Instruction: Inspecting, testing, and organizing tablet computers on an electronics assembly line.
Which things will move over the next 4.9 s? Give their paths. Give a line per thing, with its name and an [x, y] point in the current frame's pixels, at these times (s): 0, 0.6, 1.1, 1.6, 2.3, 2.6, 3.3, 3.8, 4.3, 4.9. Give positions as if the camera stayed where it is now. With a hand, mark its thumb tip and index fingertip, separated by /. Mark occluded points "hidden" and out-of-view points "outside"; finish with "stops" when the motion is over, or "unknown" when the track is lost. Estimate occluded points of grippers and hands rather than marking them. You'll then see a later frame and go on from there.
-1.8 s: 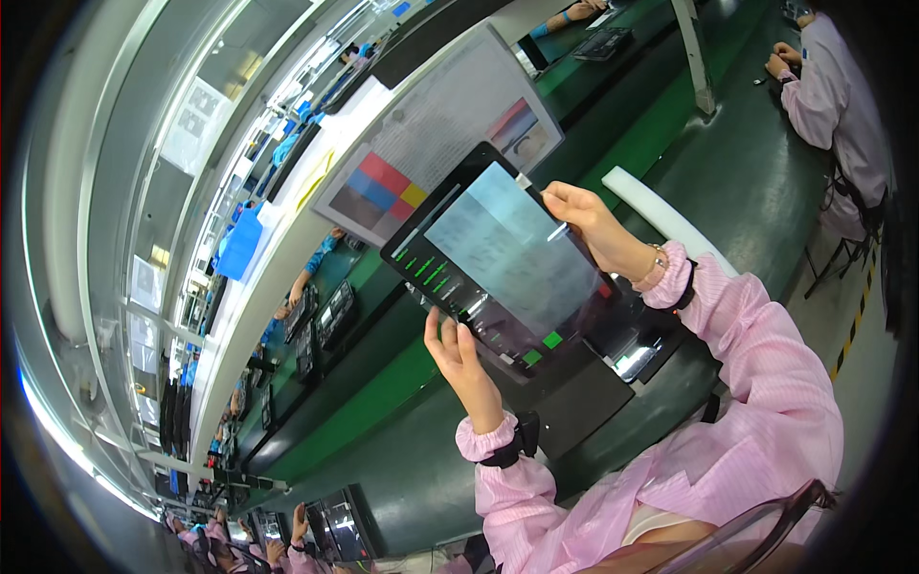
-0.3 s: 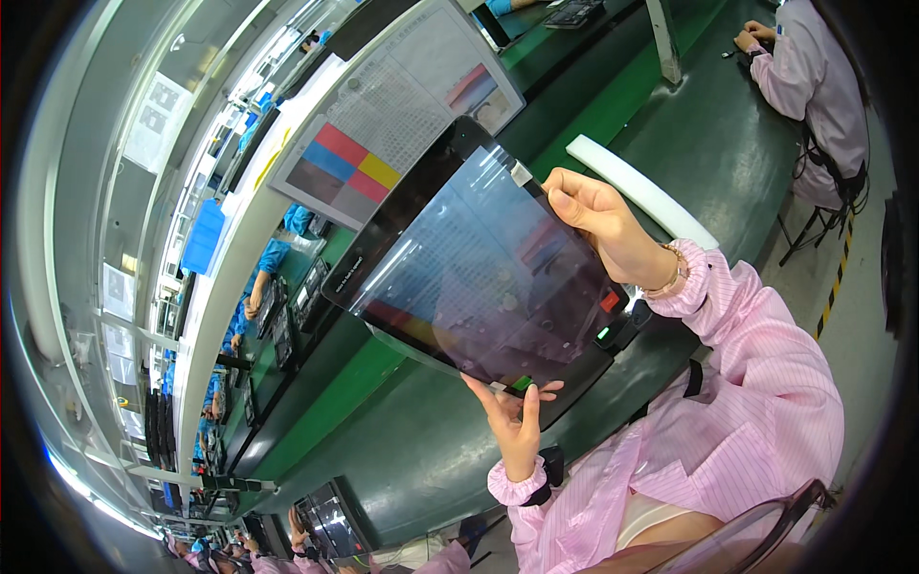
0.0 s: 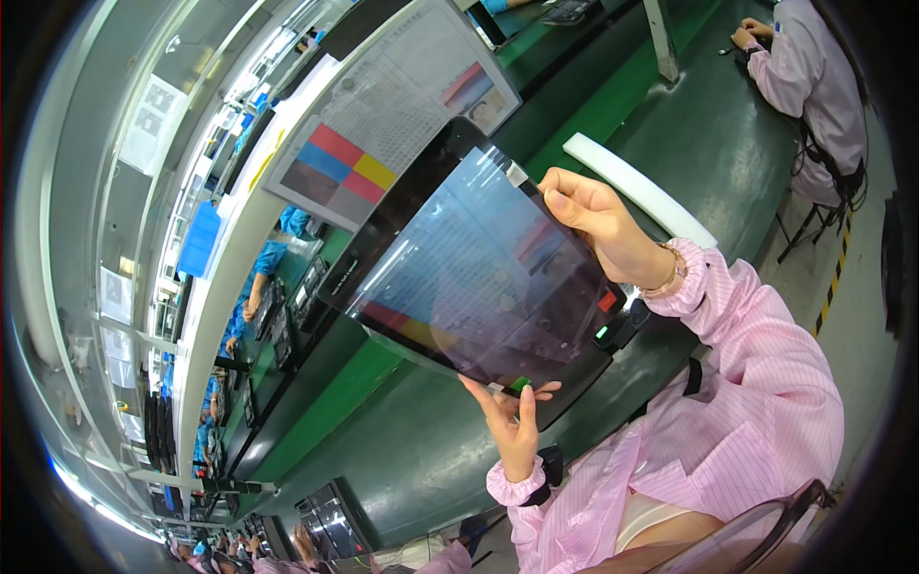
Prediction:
black tablet computer: [474, 270] [473, 270] [471, 275] [495, 288] [530, 339] [528, 338] [535, 367] stops
black tablet computer: [617, 329] [617, 329] [617, 329] [617, 329] [617, 329] [617, 329] [637, 222] [642, 226] [583, 282] [554, 333]
left hand: [530, 394]/[459, 377] [529, 398]/[460, 377] [518, 401]/[453, 385] [474, 397]/[464, 364] [482, 407]/[488, 388] [476, 391]/[479, 378] [590, 345]/[566, 329] [563, 351]/[564, 332] [522, 370]/[526, 345] [518, 397]/[524, 377]
right hand: [556, 194]/[548, 214] [555, 197]/[545, 216] [557, 202]/[545, 219] [562, 235]/[557, 248] [610, 182]/[583, 189] [632, 258]/[626, 230] [628, 230]/[619, 228] [615, 232]/[609, 231] [623, 292]/[610, 284] [582, 227]/[558, 224]

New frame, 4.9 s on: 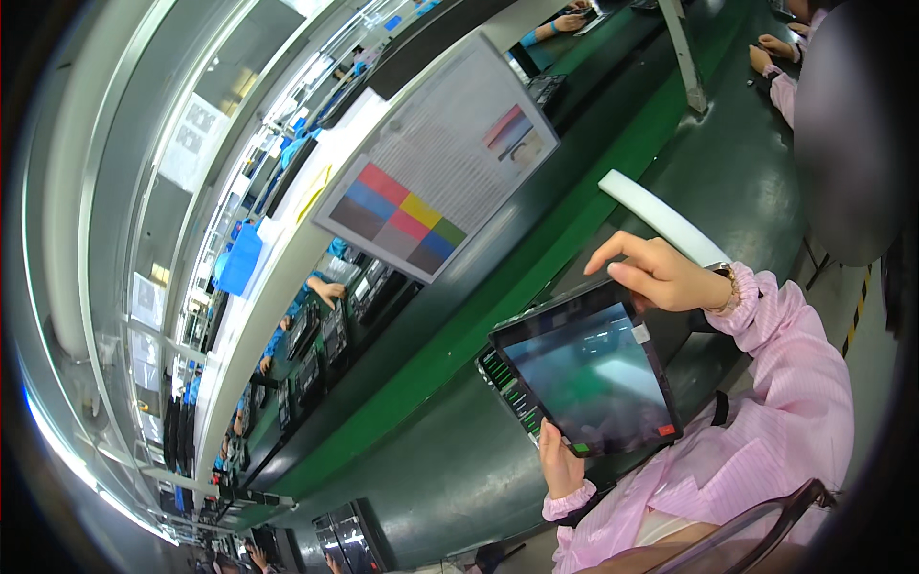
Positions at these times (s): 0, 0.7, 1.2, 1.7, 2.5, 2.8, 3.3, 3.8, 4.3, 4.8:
black tablet computer: [586, 370] [515, 350] [473, 243] [467, 240] [469, 242] [473, 250] [491, 282] [493, 284] [496, 302] [506, 302]
left hand: [548, 430]/[555, 410] [517, 411]/[523, 395] [477, 358]/[461, 332] [506, 342]/[494, 325] [509, 343]/[500, 332] [479, 336]/[446, 320] [451, 316]/[431, 308] [509, 377]/[505, 358] [556, 413]/[504, 388] [551, 413]/[477, 397]
right hand: [616, 271]/[594, 267] [596, 293]/[580, 311] [539, 186]/[522, 198] [520, 183]/[508, 196] [520, 184]/[507, 197] [534, 195]/[521, 205] [563, 222]/[557, 234] [587, 221]/[579, 229] [604, 237]/[586, 245] [602, 242]/[583, 250]

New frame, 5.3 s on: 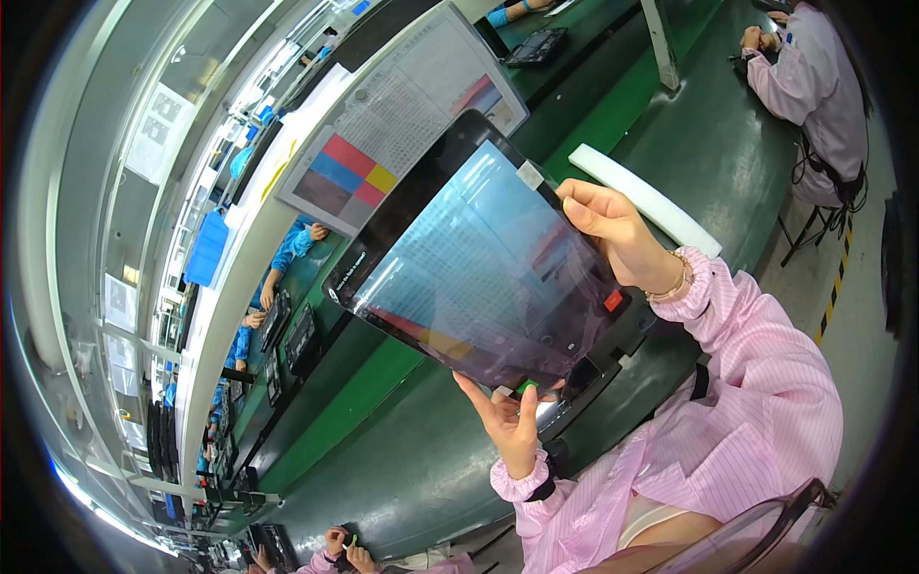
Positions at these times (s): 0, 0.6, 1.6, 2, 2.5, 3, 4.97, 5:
black tablet computer: [477, 264] [475, 264] [475, 269] [505, 297] [589, 292] [390, 421] stops
left hand: [535, 394]/[455, 376] [527, 393]/[447, 378] [515, 397]/[450, 375] [483, 392]/[485, 361] [562, 331]/[572, 313] [588, 320]/[558, 293] [494, 423]/[483, 401] [500, 410]/[492, 386]
right hand: [572, 203]/[554, 214] [570, 203]/[552, 213] [568, 204]/[551, 214] [578, 225]/[557, 238] [644, 175]/[619, 179] [661, 251]/[652, 237] [465, 348]/[462, 344] [476, 329]/[472, 331]

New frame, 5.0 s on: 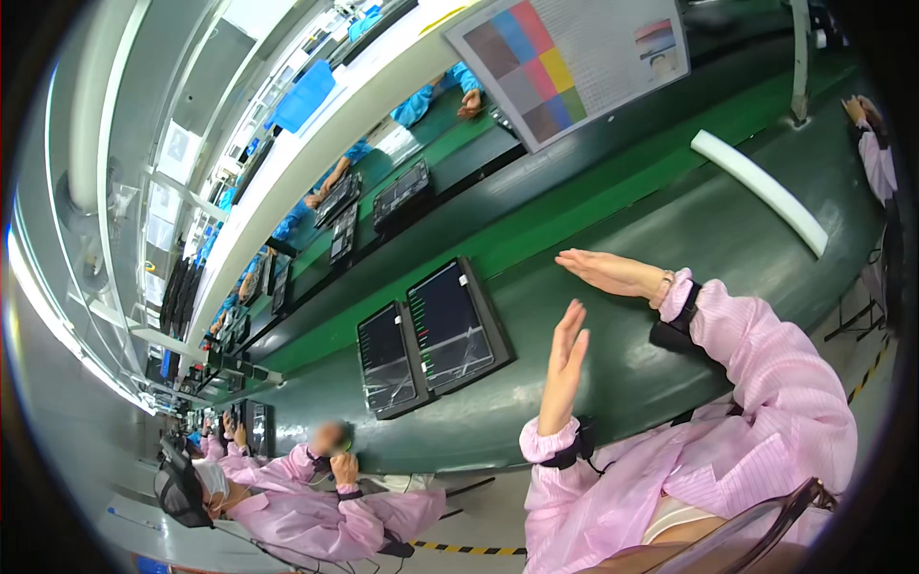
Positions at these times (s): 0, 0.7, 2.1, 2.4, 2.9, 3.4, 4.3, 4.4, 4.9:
left hand: [584, 340]/[580, 313] [642, 238]/[659, 221] [642, 245]/[653, 230] [644, 245]/[653, 226] [637, 244]/[645, 229] [628, 244]/[640, 226] [629, 241]/[640, 227] [630, 242]/[641, 228] [623, 241]/[635, 238]
right hand: [578, 251]/[565, 256] [666, 212]/[638, 226] [656, 224]/[634, 244] [653, 226]/[631, 249] [646, 227]/[626, 251] [676, 200]/[650, 205] [877, 337]/[785, 415] [866, 319]/[772, 409] [670, 184]/[644, 203]

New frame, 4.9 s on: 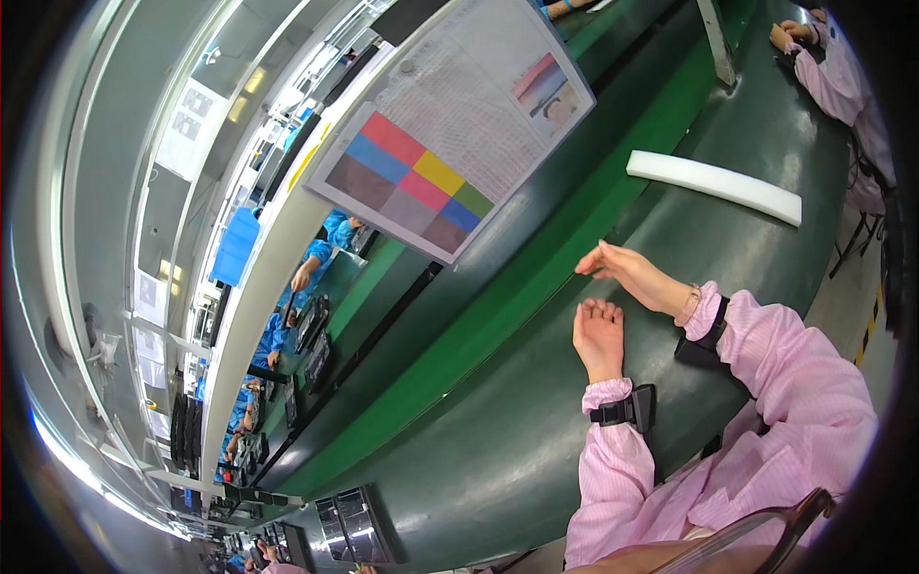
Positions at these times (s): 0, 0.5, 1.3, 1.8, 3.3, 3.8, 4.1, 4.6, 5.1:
left hand: [579, 313]/[592, 305] [620, 299]/[627, 305] [622, 301]/[632, 309] [623, 306]/[632, 311] [616, 311]/[624, 315] [616, 303]/[627, 311] [615, 302]/[629, 311] [619, 305]/[629, 313] [624, 306]/[628, 312]
right hand: [608, 242]/[586, 273] [605, 290]/[593, 299] [605, 290]/[594, 306] [604, 291]/[593, 308] [599, 303]/[590, 318] [603, 291]/[592, 309] stops

